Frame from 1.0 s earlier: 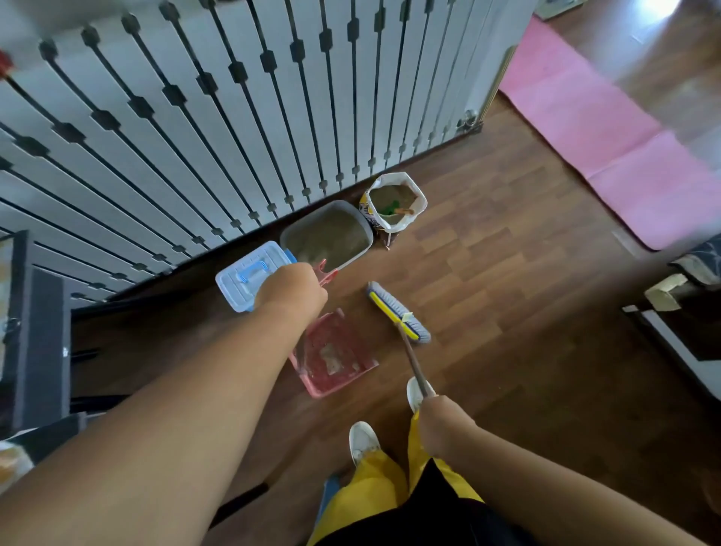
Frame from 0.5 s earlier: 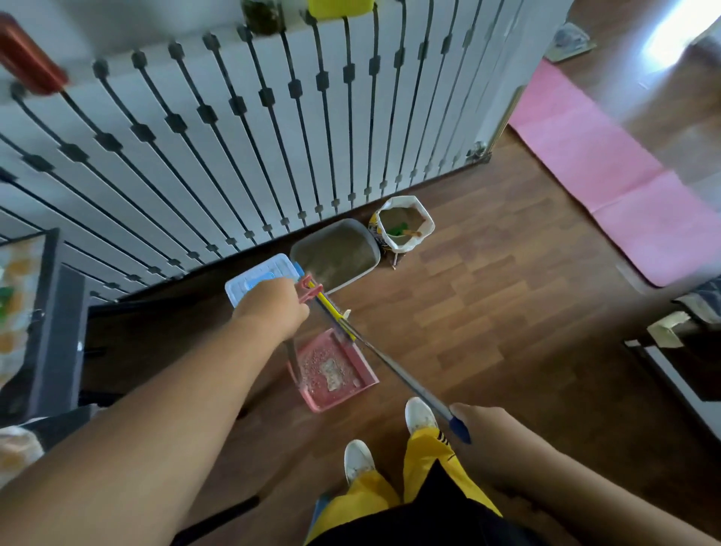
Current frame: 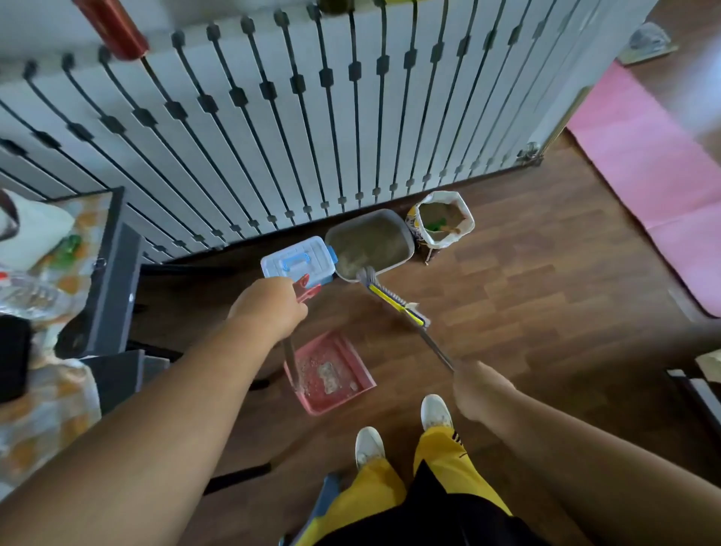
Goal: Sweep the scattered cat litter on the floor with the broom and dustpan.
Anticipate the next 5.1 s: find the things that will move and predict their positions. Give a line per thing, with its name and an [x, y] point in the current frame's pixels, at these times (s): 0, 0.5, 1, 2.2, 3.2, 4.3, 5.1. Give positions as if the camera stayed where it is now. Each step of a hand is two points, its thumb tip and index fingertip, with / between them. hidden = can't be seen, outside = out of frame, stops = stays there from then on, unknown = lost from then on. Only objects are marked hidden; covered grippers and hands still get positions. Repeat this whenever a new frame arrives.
yellow and blue broom: [406, 313] [352, 347] [375, 320] [486, 379] [533, 380] [696, 437] hidden
red long-handled dustpan: [328, 374] [325, 380] [305, 401] [387, 407] [488, 435] [653, 491] outside
left hand: [295, 308]/[287, 305] [299, 309]/[288, 309] [264, 329]/[260, 333] [362, 340]/[357, 337] [436, 358]/[426, 358] [687, 458]/[683, 476] outside
right hand: [465, 385]/[462, 379] [473, 446]/[473, 453] [451, 394]/[445, 374] [511, 473]/[510, 473] [634, 513]/[627, 506] outside unknown

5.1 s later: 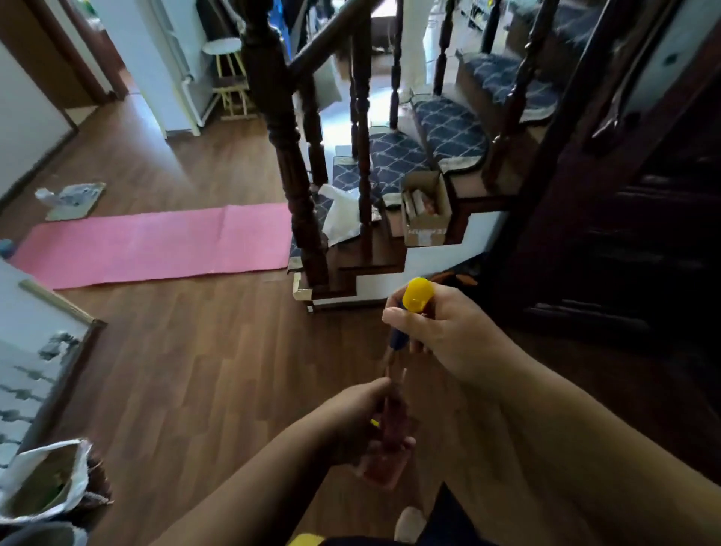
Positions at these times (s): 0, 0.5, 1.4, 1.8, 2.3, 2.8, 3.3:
yellow and blue broom: [390, 358] [612, 305] [666, 206] [707, 197] [695, 189] [675, 224] [668, 225]
red long-handled dustpan: [386, 453] [533, 390] [564, 301] [622, 283] [641, 265] [661, 245] [650, 250]
left hand: [399, 396]/[405, 404] [548, 318]/[565, 380] [633, 253]/[619, 289] [648, 255]/[655, 263] unknown
right hand: [384, 309]/[388, 315] [614, 242]/[603, 259] [692, 161]/[680, 183] [706, 159]/[702, 176] [683, 152]/[680, 165] [691, 148]/[692, 159] [717, 151]/[719, 164]

